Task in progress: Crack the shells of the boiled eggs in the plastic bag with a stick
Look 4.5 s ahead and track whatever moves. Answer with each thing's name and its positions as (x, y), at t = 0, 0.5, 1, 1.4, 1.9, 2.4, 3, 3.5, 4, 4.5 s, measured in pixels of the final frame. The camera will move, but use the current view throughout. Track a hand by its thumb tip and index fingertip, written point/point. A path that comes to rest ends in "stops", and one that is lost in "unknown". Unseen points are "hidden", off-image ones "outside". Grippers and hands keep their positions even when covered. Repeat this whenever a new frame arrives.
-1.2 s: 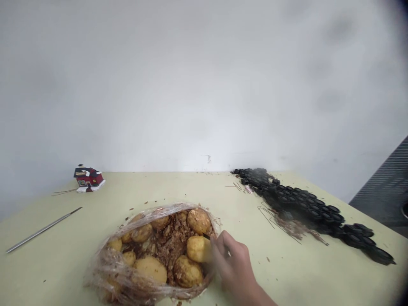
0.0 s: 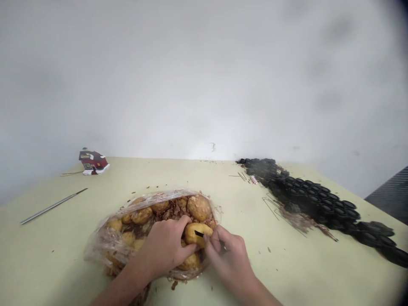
thin black stick-like blade: (203, 235) (205, 234) (206, 235) (210, 237) (206, 237) (210, 235) (204, 239) (212, 240) (206, 240) (201, 243)
right hand: (210, 240)/(221, 255) (211, 243)/(219, 260) (214, 240)/(225, 257) (216, 242)/(229, 259) (217, 244)/(229, 258) (219, 240)/(231, 253) (215, 244)/(228, 259) (215, 248)/(227, 265) (215, 249)/(228, 266) (213, 250)/(225, 265)

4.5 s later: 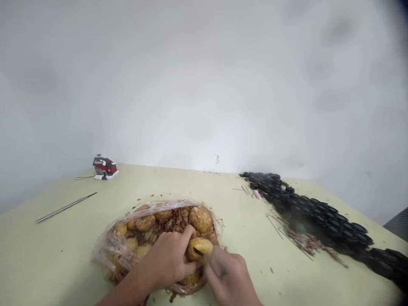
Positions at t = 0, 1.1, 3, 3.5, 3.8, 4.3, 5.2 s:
thin black stick-like blade: (201, 253) hidden hidden (211, 250) (215, 253) (213, 252) (220, 248)

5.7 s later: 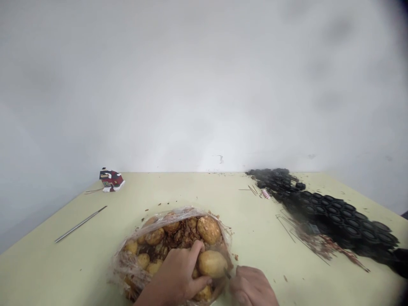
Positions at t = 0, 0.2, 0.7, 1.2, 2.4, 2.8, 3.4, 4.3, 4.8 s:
thin black stick-like blade: (228, 275) (224, 273) (225, 264) hidden hidden (230, 271) (237, 262) (228, 279) (228, 274)
right hand: (242, 295)/(231, 299) (239, 299)/(223, 294) (238, 288)/(227, 291) (230, 289)/(225, 295) unknown

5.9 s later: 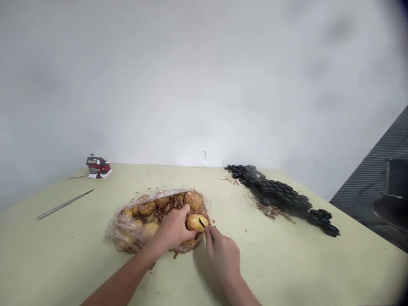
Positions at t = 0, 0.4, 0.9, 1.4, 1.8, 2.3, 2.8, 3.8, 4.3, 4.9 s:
thin black stick-like blade: (204, 226) (203, 225) (208, 224) (205, 221) (208, 222) (210, 227) (199, 225) (201, 231) (198, 229) (212, 228)
right hand: (207, 230)/(204, 239) (208, 230)/(205, 238) (214, 230)/(210, 240) (211, 223)/(209, 237) (213, 224)/(210, 237) (215, 226)/(211, 240) (208, 228)/(205, 236) (208, 236)/(205, 246) (206, 235)/(203, 242) (213, 236)/(211, 242)

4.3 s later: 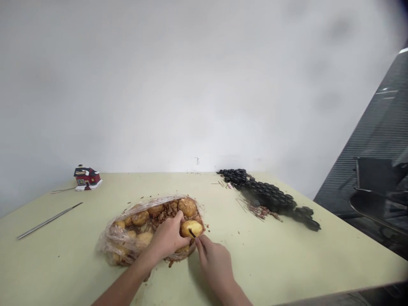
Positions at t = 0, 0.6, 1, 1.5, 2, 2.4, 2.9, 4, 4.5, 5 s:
thin black stick-like blade: (194, 235) (208, 233) (211, 232) (207, 230) (197, 229) (196, 229) (195, 228) (206, 204) (205, 220) (197, 227)
right hand: (202, 240)/(199, 248) (209, 241)/(207, 248) (214, 237)/(212, 248) (210, 237)/(207, 245) (203, 233)/(200, 244) (203, 232)/(201, 242) (203, 230)/(202, 241) (209, 206)/(213, 219) (208, 220)/(217, 232) (202, 227)/(207, 240)

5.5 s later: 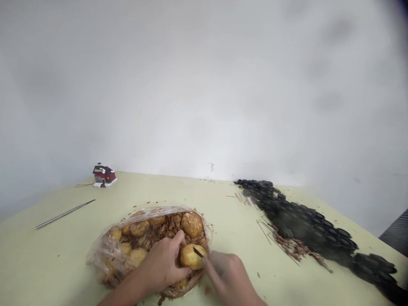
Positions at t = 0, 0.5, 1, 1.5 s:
right hand: (206, 257)/(215, 277) (209, 253)/(223, 271) (204, 254)/(219, 275) (204, 256)/(217, 276)

